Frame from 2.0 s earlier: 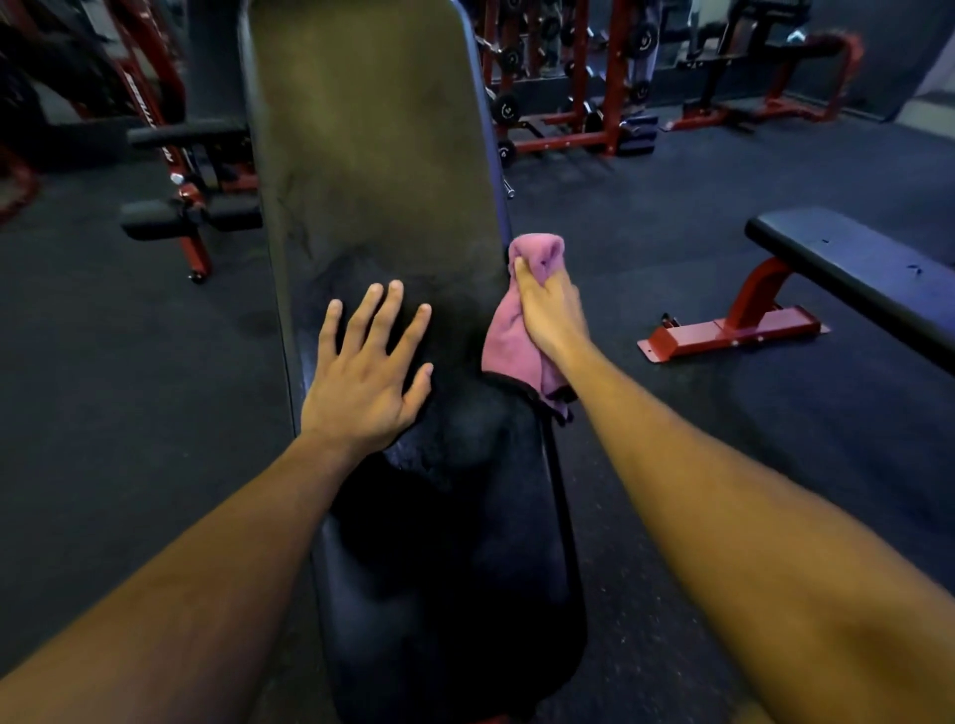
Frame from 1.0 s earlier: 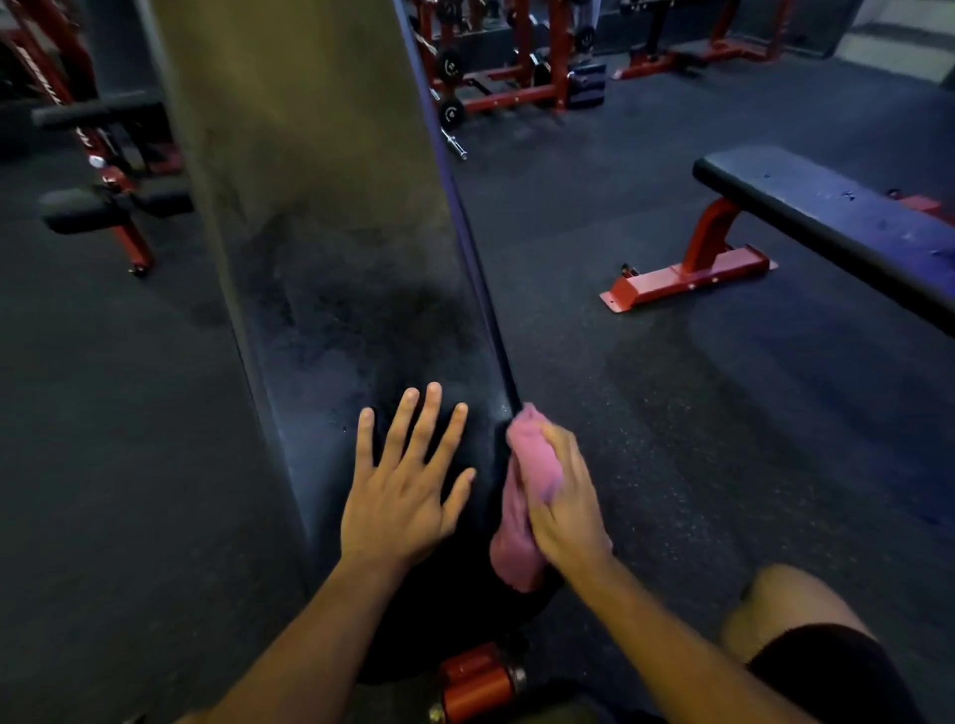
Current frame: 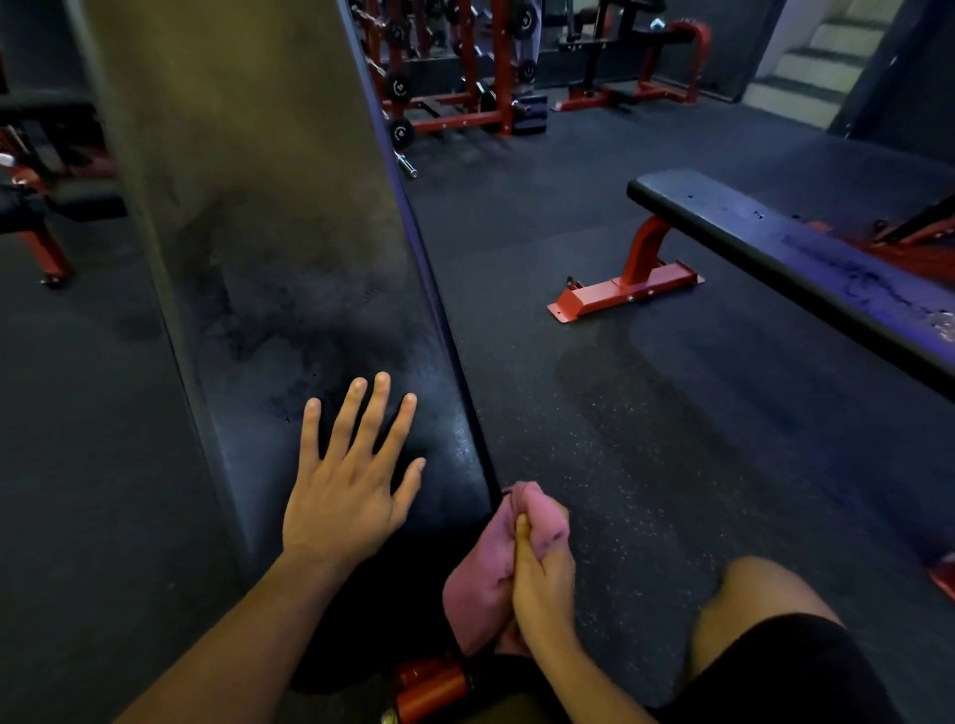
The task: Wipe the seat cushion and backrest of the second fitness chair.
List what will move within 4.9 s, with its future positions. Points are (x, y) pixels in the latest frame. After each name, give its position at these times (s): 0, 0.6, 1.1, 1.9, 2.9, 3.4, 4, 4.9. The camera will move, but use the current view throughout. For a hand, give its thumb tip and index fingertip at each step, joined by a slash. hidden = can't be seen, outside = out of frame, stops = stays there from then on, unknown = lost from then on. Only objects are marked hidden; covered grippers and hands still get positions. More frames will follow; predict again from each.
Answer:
pink cleaning cloth: (495, 567) (432, 627) (447, 634) outside (314, 339) (336, 315) (340, 384) (334, 430)
left hand: (412, 459)/(396, 395) (388, 467)/(388, 398) (391, 467)/(390, 399) (390, 463)/(388, 398) (334, 519)/(281, 463) (326, 523)/(280, 465) (329, 525)/(289, 463) (257, 286)/(266, 229)
right hand: (531, 511)/(523, 498) (467, 611)/(477, 600) (482, 619)/(484, 593) (348, 698)/(354, 671) (295, 376)/(270, 311) (329, 325)/(275, 291) (335, 381)/(288, 364) (246, 474)/(219, 449)

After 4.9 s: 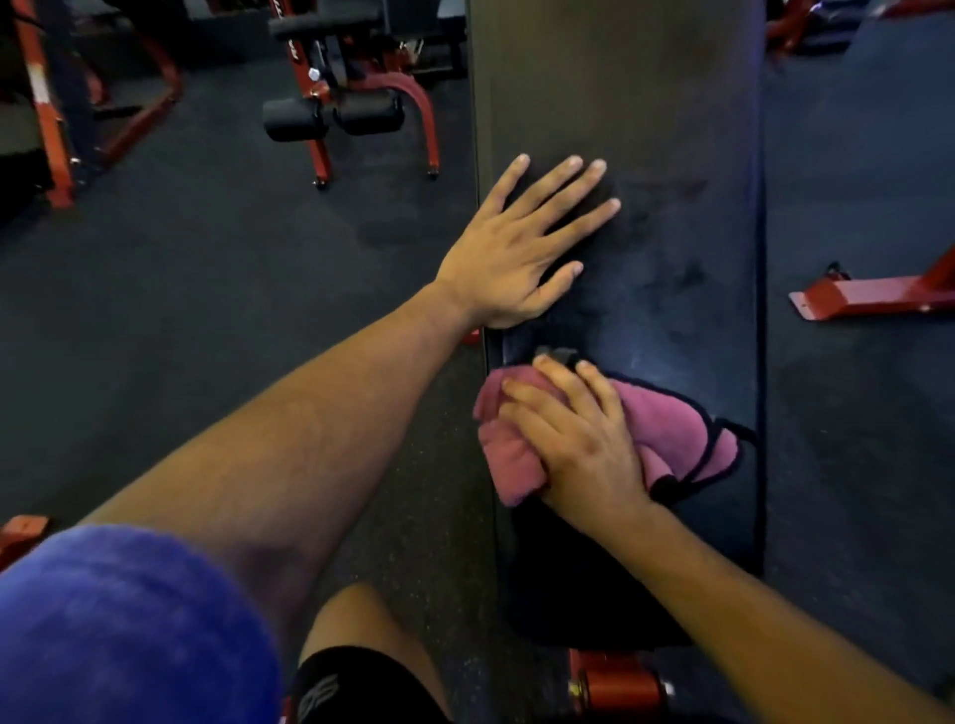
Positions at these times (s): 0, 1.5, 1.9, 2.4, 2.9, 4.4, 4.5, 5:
pink cleaning cloth: (619, 425) (673, 554) (680, 615) (700, 639) (635, 620) (504, 265) (504, 268) (500, 380)
left hand: (576, 255)/(601, 193) (603, 393)/(631, 341) (602, 393)/(625, 342) (602, 392)/(619, 339) (606, 395)/(624, 342) (650, 514)/(632, 444) (649, 516)/(631, 446) (630, 615)/(622, 551)
right hand: (527, 441)/(506, 409) (601, 546)/(590, 491) (619, 596)/(589, 564) (633, 664)/(593, 644) (590, 676)/(554, 673) (464, 335)/(461, 310) (465, 356)/(463, 327) (487, 491)/(473, 447)

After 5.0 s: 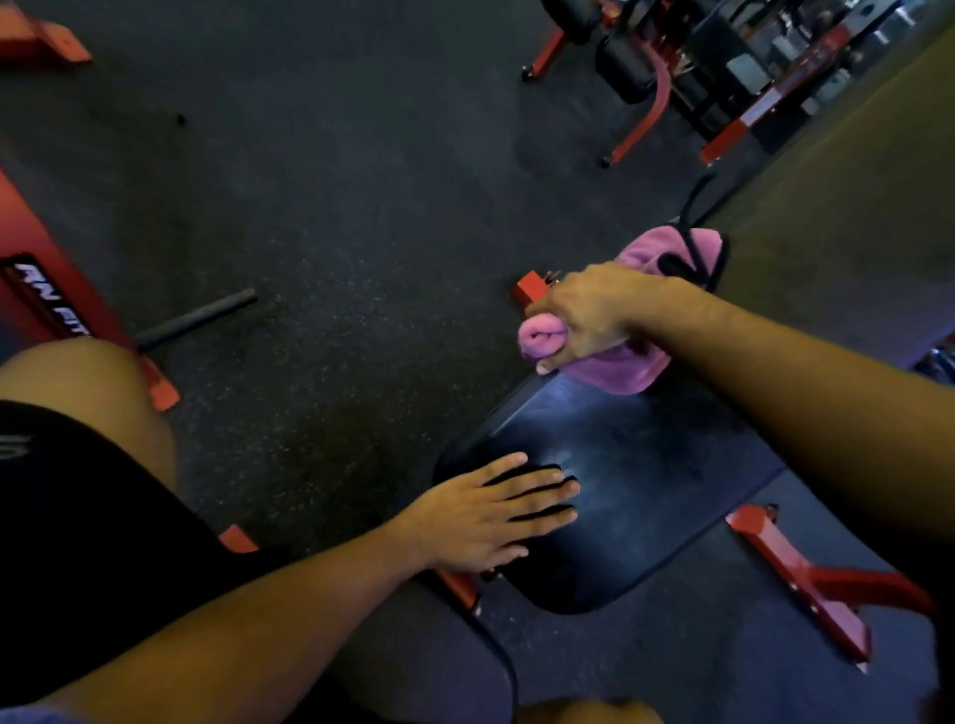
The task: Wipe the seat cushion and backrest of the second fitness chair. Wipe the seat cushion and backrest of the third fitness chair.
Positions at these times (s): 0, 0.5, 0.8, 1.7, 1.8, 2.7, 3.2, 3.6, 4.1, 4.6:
pink cleaning cloth: (627, 316) (473, 439) (567, 352) (566, 346) (630, 321) outside outside outside outside outside
left hand: (522, 539)/(566, 497) (504, 562)/(553, 516) (515, 550)/(556, 514) (541, 512)/(582, 482) (567, 466)/(601, 440) outside outside outside outside outside
right hand: (538, 373)/(548, 340) (446, 455)/(454, 441) (503, 403)/(511, 385) (520, 358)/(489, 338) (574, 323)/(538, 273) outside outside outside outside outside

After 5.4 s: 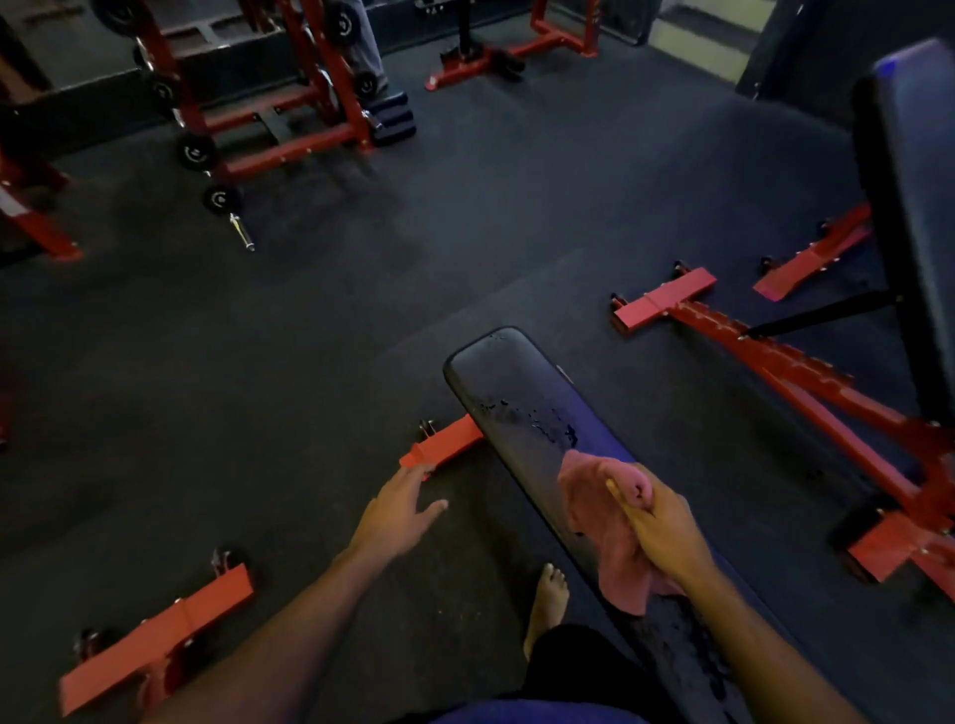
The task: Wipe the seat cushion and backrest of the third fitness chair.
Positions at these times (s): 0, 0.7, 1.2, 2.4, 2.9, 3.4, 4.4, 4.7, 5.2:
pink cleaning cloth: (609, 522) (568, 420) (527, 404) (454, 381) (462, 389) (487, 411) (470, 353) (496, 355) (494, 355)
left hand: (444, 504)/(434, 467) (430, 386)/(438, 365) (431, 328)/(451, 313) (513, 371)/(534, 378) (513, 371)/(535, 379) (512, 371)/(534, 378) (538, 390)/(547, 411) (541, 391)/(549, 412) (543, 388)/(559, 405)
right hand: (612, 481)/(605, 468) (579, 408)/(573, 391) (543, 396)/(547, 387) (442, 356)/(469, 354) (461, 367)/(484, 375) (506, 405)/(519, 412) (479, 345)/(501, 347) (510, 335)/(526, 342) (504, 331)/(523, 334)

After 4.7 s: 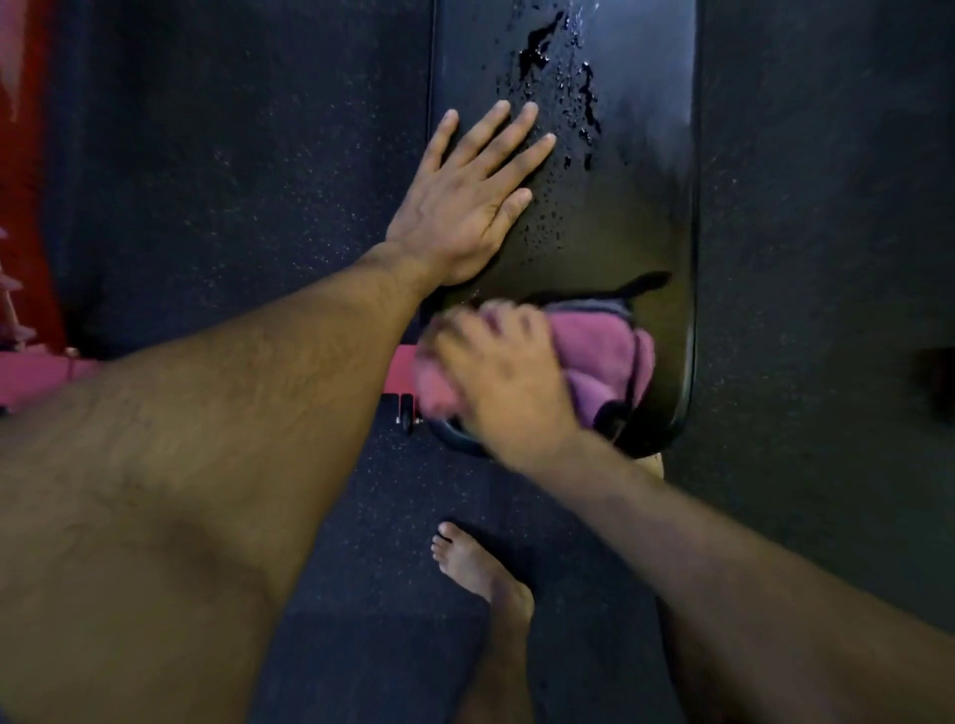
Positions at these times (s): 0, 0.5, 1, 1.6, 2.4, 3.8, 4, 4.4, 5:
pink cleaning cloth: (549, 366) (561, 364) (654, 187) (590, 127) (532, 134) (705, 132) (695, 124) (718, 45) (490, 37)
left hand: (520, 190)/(539, 135) (520, 180)/(522, 104) (560, 402)/(599, 352) (555, 399)/(598, 352) (554, 400)/(595, 352) (531, 163)/(508, 97) (531, 167)/(511, 99) (540, 156)/(523, 95) (549, 283)/(563, 208)
right hand: (470, 400)/(443, 356) (483, 415)/(438, 377) (559, 147)/(557, 103) (505, 166)/(471, 139) (447, 222)/(415, 208) (642, 144)/(628, 82) (633, 100)/(613, 54) outside (413, 90)/(387, 55)

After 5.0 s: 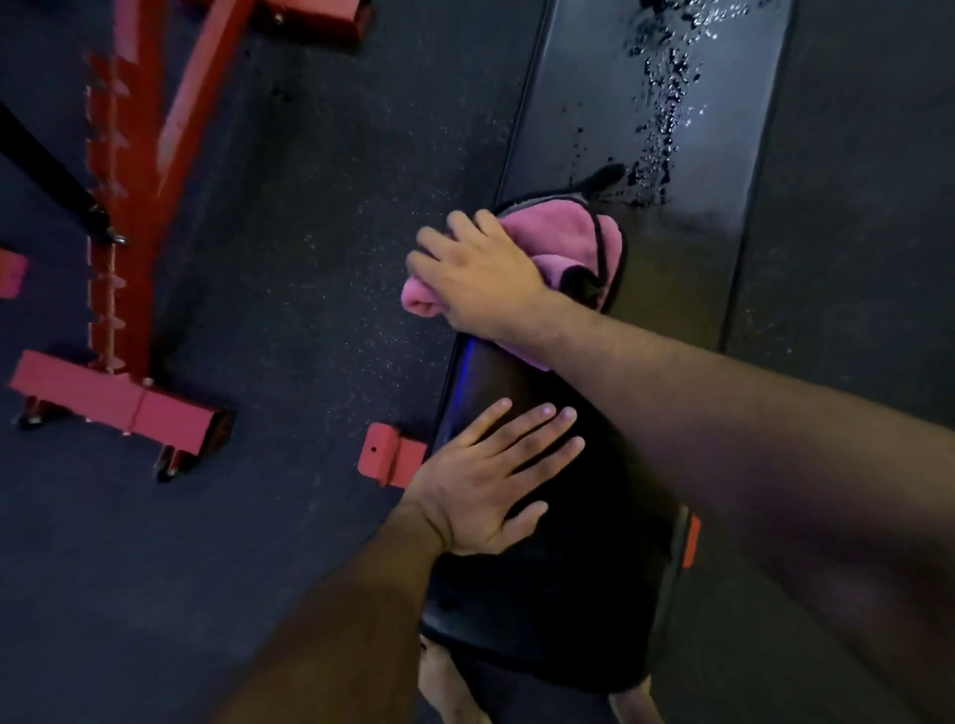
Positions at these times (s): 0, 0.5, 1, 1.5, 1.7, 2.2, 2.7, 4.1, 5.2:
pink cleaning cloth: (530, 266) (590, 276) (525, 334) (749, 684) outside (672, 598) (644, 666) (720, 353) (728, 345)
left hand: (539, 495)/(566, 430) (537, 494)/(569, 430) (535, 494)/(557, 441) (538, 493)/(572, 433) (560, 536)/(561, 462) (565, 544)/(562, 469) (566, 546)/(564, 472) (627, 372)/(627, 301) (623, 372)/(625, 302)
right hand: (453, 298)/(437, 267) (494, 282)/(490, 244) (448, 344)/(419, 310) (798, 593)/(790, 572) (755, 652)/(748, 636) (709, 510)/(699, 506) (669, 605)/(678, 585) (744, 278)/(749, 274) (746, 267)/(750, 268)

